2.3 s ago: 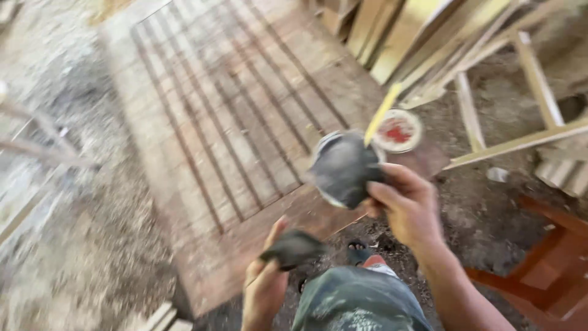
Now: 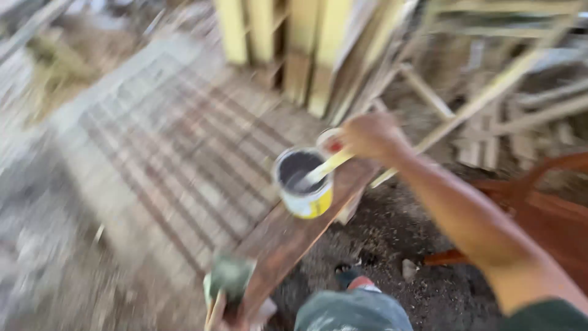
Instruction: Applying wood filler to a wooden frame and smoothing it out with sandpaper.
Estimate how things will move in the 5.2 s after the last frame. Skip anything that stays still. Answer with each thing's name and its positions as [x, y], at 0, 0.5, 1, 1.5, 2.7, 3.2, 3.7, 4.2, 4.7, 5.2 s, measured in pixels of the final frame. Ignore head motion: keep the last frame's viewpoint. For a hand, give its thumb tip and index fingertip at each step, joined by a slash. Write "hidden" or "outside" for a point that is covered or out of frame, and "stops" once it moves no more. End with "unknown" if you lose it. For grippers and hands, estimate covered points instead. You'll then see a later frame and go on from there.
dark metal scraper blade: [231, 278] [251, 260] [250, 275] [255, 244] [286, 183] [288, 175] [289, 176] [288, 181] [292, 182] [270, 181]
dark metal scraper blade: [210, 287] [221, 279] [214, 294] [221, 257] [256, 191] [262, 181] [259, 184] [261, 186] [267, 182] [248, 194]
wooden stirring stick: [334, 162] [372, 150] [332, 164] [382, 148] [357, 148] [365, 149] [372, 140] [370, 142] [369, 148] [388, 142]
left hand: [224, 316]/[224, 303] [243, 275]/[241, 266] [241, 293]/[239, 284] [247, 255]/[246, 247] [276, 193]/[275, 184] [275, 189]/[275, 177] [278, 188]/[277, 179] [276, 194]/[276, 185] [281, 193]/[283, 182] [262, 195]/[261, 186]
right hand: [344, 151]/[356, 151] [380, 147]/[379, 143] [321, 176]/[333, 167] [395, 142]/[394, 139] [383, 151]/[377, 146] [393, 155]/[384, 151] [407, 136]/[398, 135] [391, 137]/[385, 135] [388, 139]/[383, 138] [402, 136]/[399, 132]

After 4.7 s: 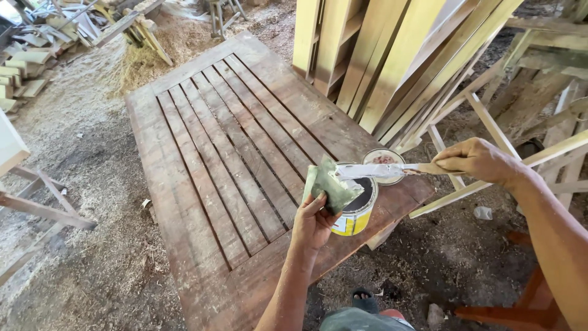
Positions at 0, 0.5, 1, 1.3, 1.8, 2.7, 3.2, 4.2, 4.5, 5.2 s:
dark metal scraper blade: [334, 187] [313, 181] [311, 188] [320, 206] [327, 227] [217, 296] [223, 302] [268, 259] [308, 225] [334, 247]
dark metal scraper blade: [311, 181] [290, 188] [277, 192] [286, 197] [326, 177] [393, 166] [409, 164] [450, 161] [445, 165] [357, 238]
wooden stirring stick: [421, 169] [443, 168] [400, 170] [381, 153] stops
left hand: [322, 194]/[325, 185] [303, 193]/[303, 184] [298, 198]/[300, 191] [300, 212]/[304, 204] [305, 231]/[312, 223] [218, 310]/[212, 295] [224, 319]/[217, 306] [262, 276]/[262, 266] [303, 239]/[298, 222] [317, 259]/[318, 238]
right hand: [443, 165]/[437, 163] [459, 165]/[457, 160] [395, 171]/[405, 175] [336, 160]/[333, 162] [350, 177]/[345, 175] [392, 167]/[392, 167] [386, 175]/[389, 171] [459, 159]/[453, 151] [447, 172]/[439, 159] [370, 267]/[363, 252]

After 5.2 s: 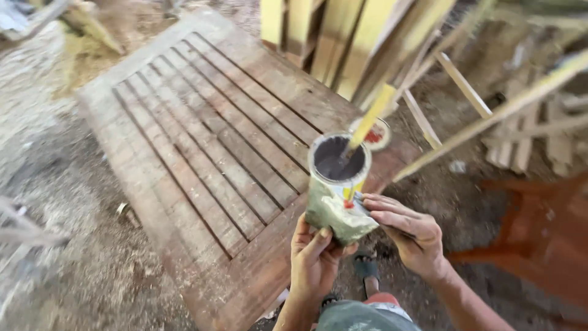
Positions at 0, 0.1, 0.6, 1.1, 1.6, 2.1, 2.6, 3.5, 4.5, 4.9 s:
dark metal scraper blade: [340, 215] [339, 216] [458, 253] outside outside outside hidden hidden hidden hidden
dark metal scraper blade: [362, 202] [372, 212] [523, 309] outside outside outside hidden hidden hidden hidden
left hand: [326, 229]/[322, 209] [328, 228]/[327, 206] [436, 263]/[438, 242] outside outside outside unknown
right hand: [378, 228]/[371, 214] [392, 238]/[385, 223] [523, 325]/[532, 303] outside outside outside unknown

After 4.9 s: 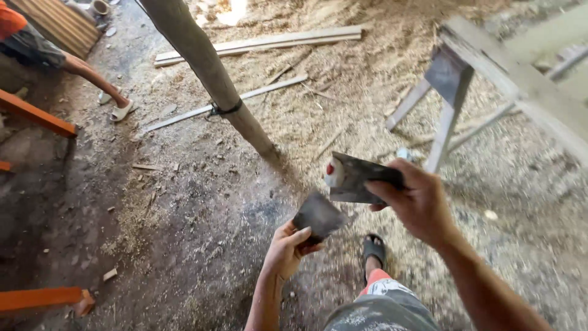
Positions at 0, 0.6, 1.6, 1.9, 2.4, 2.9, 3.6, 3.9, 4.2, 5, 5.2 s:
dark metal scraper blade: [318, 217] [307, 81] outside outside outside outside outside outside outside outside outside
dark metal scraper blade: [364, 180] [364, 41] outside outside outside outside outside outside outside outside outside
left hand: [311, 230]/[316, 222] [299, 86]/[299, 81] outside outside outside outside outside outside outside outside outside
right hand: [372, 188]/[373, 184] [372, 37]/[367, 35] outside outside outside outside outside outside outside outside outside

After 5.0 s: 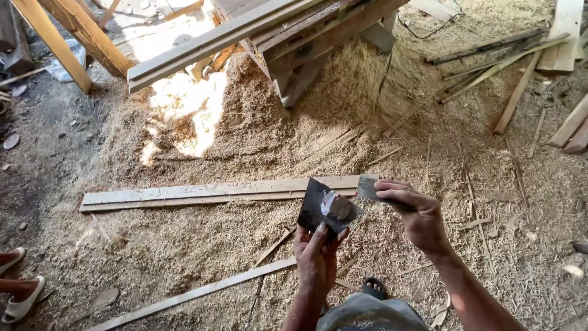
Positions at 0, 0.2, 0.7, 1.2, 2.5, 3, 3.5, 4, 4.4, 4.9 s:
dark metal scraper blade: [326, 209] [324, 206] [312, 198] [321, 203] [312, 201] [316, 201] [314, 206] [315, 206] [312, 210] [324, 211]
dark metal scraper blade: [377, 190] [366, 205] [358, 212] [354, 210] [394, 186] [334, 197] [329, 202] [331, 198] [325, 207] [358, 201]
left hand: [322, 226]/[317, 209] [323, 223]/[318, 206] [315, 216]/[312, 205] [325, 222]/[332, 213] [312, 217]/[308, 203] [322, 220]/[311, 202] [319, 225]/[307, 206] [317, 227]/[308, 209] [315, 227]/[307, 212] [324, 227]/[319, 209]
right hand: [388, 202]/[377, 202] [381, 210]/[373, 208] [370, 211]/[366, 208] [358, 209]/[355, 205] [395, 189]/[391, 183] [353, 221]/[342, 209] [345, 214]/[337, 206] [348, 204]/[338, 194] [348, 207]/[340, 197] [368, 210]/[362, 205]

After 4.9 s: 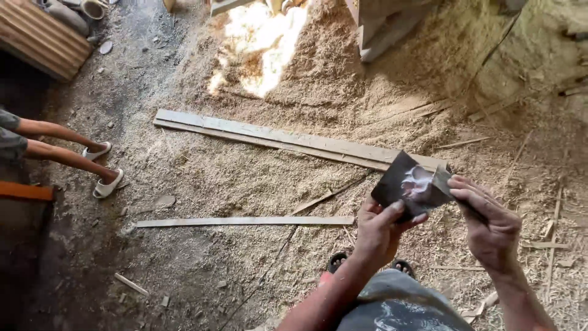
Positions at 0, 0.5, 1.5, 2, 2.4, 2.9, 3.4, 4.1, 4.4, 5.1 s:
dark metal scraper blade: [406, 186] [400, 176] [395, 172] [409, 213] [407, 180] [396, 176] [301, 178] [184, 150] [164, 142] [113, 65]
dark metal scraper blade: [450, 187] [445, 191] [431, 191] [453, 197] [448, 191] [478, 181] [336, 174] [187, 139] [163, 132] [115, 35]
left hand: [401, 202]/[399, 182] [397, 195]/[395, 175] [390, 191]/[394, 187] [398, 210]/[405, 201] [404, 195]/[402, 179] [391, 190]/[385, 180] [310, 193]/[298, 178] [193, 162]/[188, 152] [171, 152]/[168, 143] [117, 66]/[111, 61]
right hand: [459, 200]/[454, 193] [455, 203]/[450, 199] [433, 195]/[430, 188] [465, 209]/[461, 198] [461, 209]/[447, 197] [485, 182]/[478, 179] [353, 183]/[339, 176] [202, 149]/[189, 141] [173, 135]/[159, 126] [126, 36]/[115, 31]

